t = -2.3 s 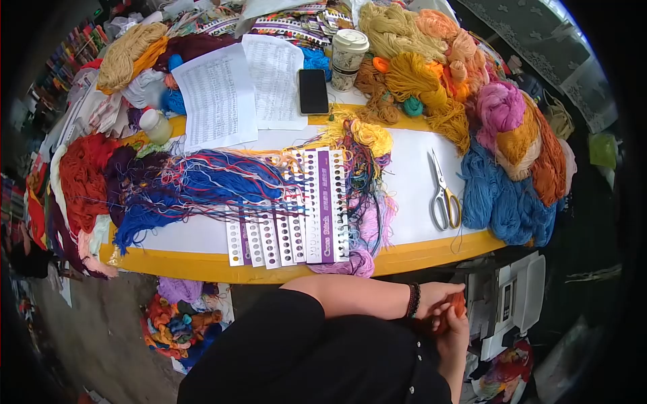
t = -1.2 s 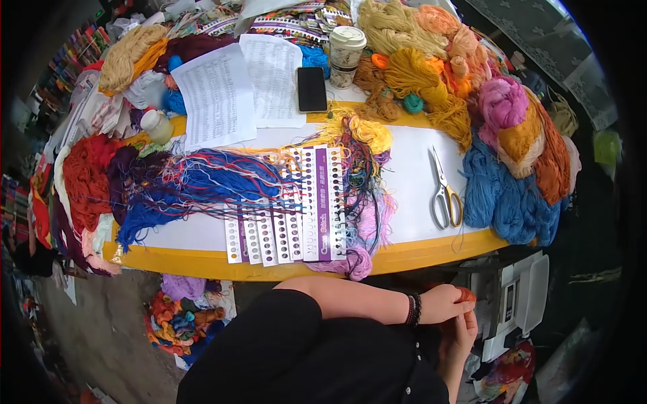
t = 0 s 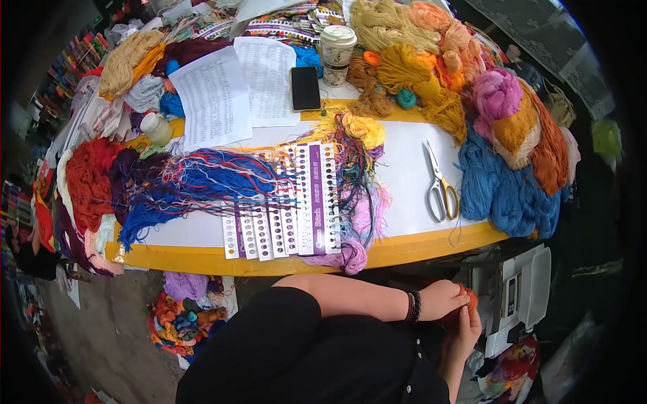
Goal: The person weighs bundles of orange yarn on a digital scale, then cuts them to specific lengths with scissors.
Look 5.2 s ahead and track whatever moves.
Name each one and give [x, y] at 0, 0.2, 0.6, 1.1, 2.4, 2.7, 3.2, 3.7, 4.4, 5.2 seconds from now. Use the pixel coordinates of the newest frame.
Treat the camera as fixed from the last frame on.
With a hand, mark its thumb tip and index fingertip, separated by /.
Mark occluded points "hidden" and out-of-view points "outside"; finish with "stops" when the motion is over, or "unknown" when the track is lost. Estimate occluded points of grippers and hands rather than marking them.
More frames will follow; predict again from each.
orange yarn bundle: [468, 300] [467, 300] [471, 298] [473, 311] [497, 329] [509, 345] [373, 192] [522, 305] [466, 303] [481, 292]
orange yarn bundle: hidden hidden hidden hidden hidden hidden outside hidden [593, 306] [553, 301]
left hand: [465, 299]/[457, 305] [466, 300]/[461, 304] [468, 300]/[466, 305] [475, 309]/[475, 309] [493, 291]/[493, 305] [464, 185]/[468, 196] [357, 75]/[349, 81] [533, 276]/[530, 290] [469, 289]/[465, 299] [480, 283]/[481, 290]
right hand: [465, 308]/[464, 297] [466, 309]/[465, 297] [468, 308]/[467, 297] [475, 320]/[470, 312] [515, 339]/[513, 338] [528, 395]/[523, 398] unknown

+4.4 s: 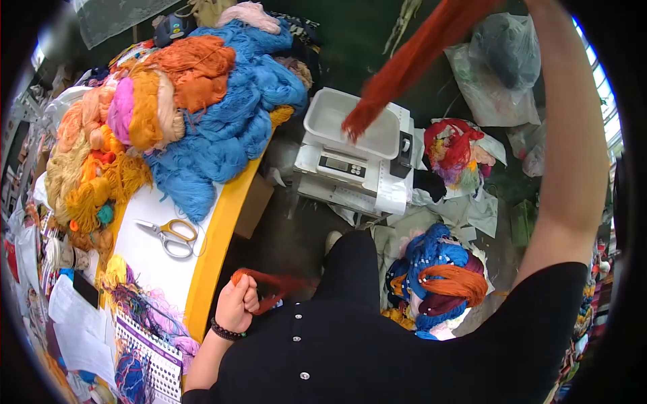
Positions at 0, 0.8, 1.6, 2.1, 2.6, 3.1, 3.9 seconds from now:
orange yarn bundle: [258, 283] [257, 259] [273, 272] [259, 268] [259, 271] [247, 283] [255, 280]
orange yarn bundle: [414, 56] [356, 130] [365, 142] [351, 132] [317, 251] [281, 282] [291, 277]
left hand: [243, 275]/[251, 284] [242, 261]/[255, 257] [283, 278]/[289, 261] [265, 272]/[274, 261] [264, 272]/[288, 272] [270, 281]/[279, 273] [276, 280]/[283, 278]

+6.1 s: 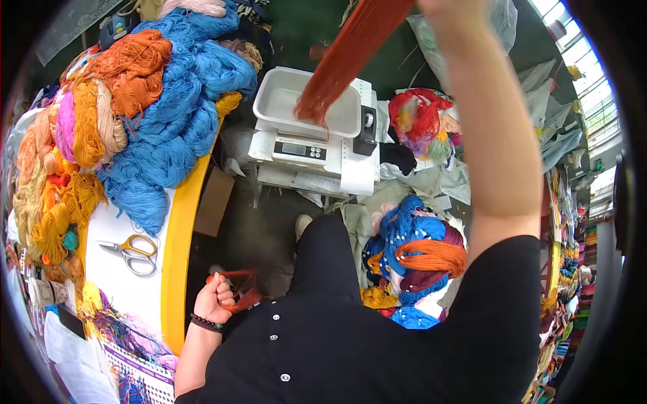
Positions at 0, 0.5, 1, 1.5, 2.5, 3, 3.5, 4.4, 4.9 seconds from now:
orange yarn bundle: [238, 289] [230, 281] [239, 277] [243, 279] [228, 282] [222, 294] [222, 318] [226, 327] [245, 318]
orange yarn bundle: [354, 50] [301, 110] [305, 114] [305, 114] [300, 123] [279, 272] [261, 299] [266, 331] [267, 330]
small white label: hidden hidden hidden hidden hidden [227, 326] [290, 329] [284, 367] [275, 340]
left hand: [215, 273]/[219, 279] [215, 271]/[218, 278] [220, 273]/[223, 279] [223, 274]/[226, 280] [194, 274]/[217, 270] [252, 302]/[272, 292] [253, 316]/[265, 315] [259, 333]/[262, 342] [263, 316]/[267, 333]

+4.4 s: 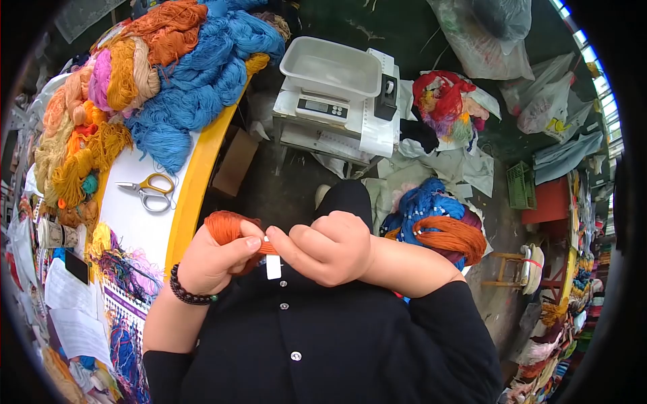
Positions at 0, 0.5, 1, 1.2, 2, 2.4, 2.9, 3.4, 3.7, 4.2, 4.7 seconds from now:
orange yarn bundle: [223, 225] [245, 223] [227, 223] [239, 221] [221, 222] [223, 233] [239, 224] [246, 217] [248, 215] [234, 211] [242, 208]
orange yarn bundle: [265, 245] [265, 242] [278, 234] [276, 246] [322, 217] [364, 242] [356, 241] [346, 240] stops
small white label: [273, 265] [267, 229] [277, 216] [280, 223] [252, 223] [343, 240] [348, 241] [354, 242] stops
left hand: [256, 237]/[257, 251] [264, 222]/[265, 244] [266, 219]/[266, 224] [266, 226]/[270, 234] [249, 229]/[250, 233] [214, 220]/[227, 220] [204, 200]/[255, 179] [210, 200]/[252, 174] [225, 195]/[269, 194] [227, 211]/[247, 217] [234, 217]/[244, 212]
right hand: [297, 246]/[276, 231] [280, 233]/[281, 229] [285, 222]/[283, 218] [284, 226]/[282, 221] [406, 182]/[398, 178] [436, 221]/[439, 218] [250, 249]/[253, 211] [250, 234]/[260, 210] [250, 228]/[249, 230] [241, 225]/[231, 227] [249, 219]/[240, 218]

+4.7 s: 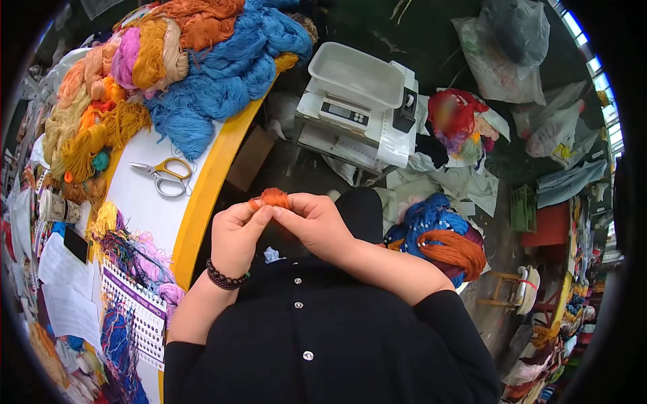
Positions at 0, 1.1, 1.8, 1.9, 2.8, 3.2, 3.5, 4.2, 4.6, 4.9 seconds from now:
orange yarn bundle: [271, 199] [149, 224] [150, 236] [152, 233] [281, 220] [275, 211] [271, 204] [262, 191] [271, 192] [275, 197]
orange yarn bundle: hidden [502, 200] [500, 239] [502, 236] [477, 108] [431, 93] [403, 86] [357, 79] stops
left hand: [262, 207]/[271, 204] [79, 209]/[79, 199] [59, 197]/[61, 186] [55, 196]/[56, 183] [255, 194]/[265, 201] unknown
right hand: [278, 211]/[267, 209] [549, 184]/[547, 183] [558, 217]/[556, 218] [561, 224]/[558, 228] unknown

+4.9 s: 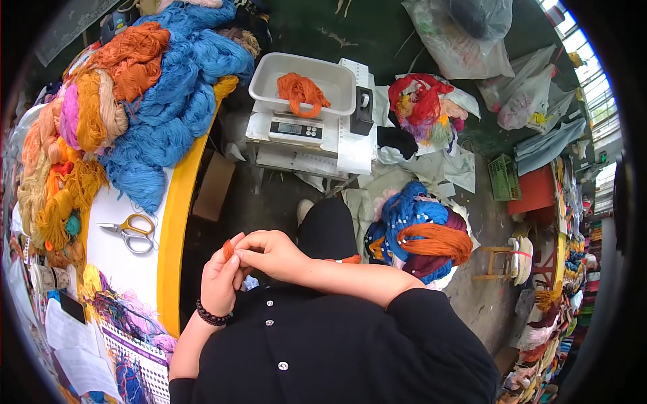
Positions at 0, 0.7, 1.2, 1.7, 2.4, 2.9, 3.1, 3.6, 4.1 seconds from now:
orange yarn bundle: [228, 250] [225, 241] [229, 238] [224, 242] [200, 252] [205, 264] [193, 272] stops
orange yarn bundle: [301, 93] [301, 93] [301, 93] [301, 93] [387, 93] [243, 243] [237, 249] [245, 244] [254, 246]
small white label: hidden hidden hidden hidden outside [215, 221] [214, 237] [222, 230] [227, 233]
left hand: [236, 256]/[242, 237] [216, 239]/[228, 238] [220, 235]/[231, 235] [214, 240]/[225, 240] [201, 253]/[213, 246] [216, 257]/[235, 251] [207, 264]/[217, 252] [208, 267]/[217, 254] [209, 266]/[217, 258]
right hand: [239, 252]/[236, 258] [344, 144]/[344, 141] [345, 140]/[344, 140] [335, 127]/[336, 117] [440, 104]/[464, 6] [231, 262]/[222, 217] [231, 273]/[221, 230] [236, 267]/[229, 224] [242, 268]/[235, 227]

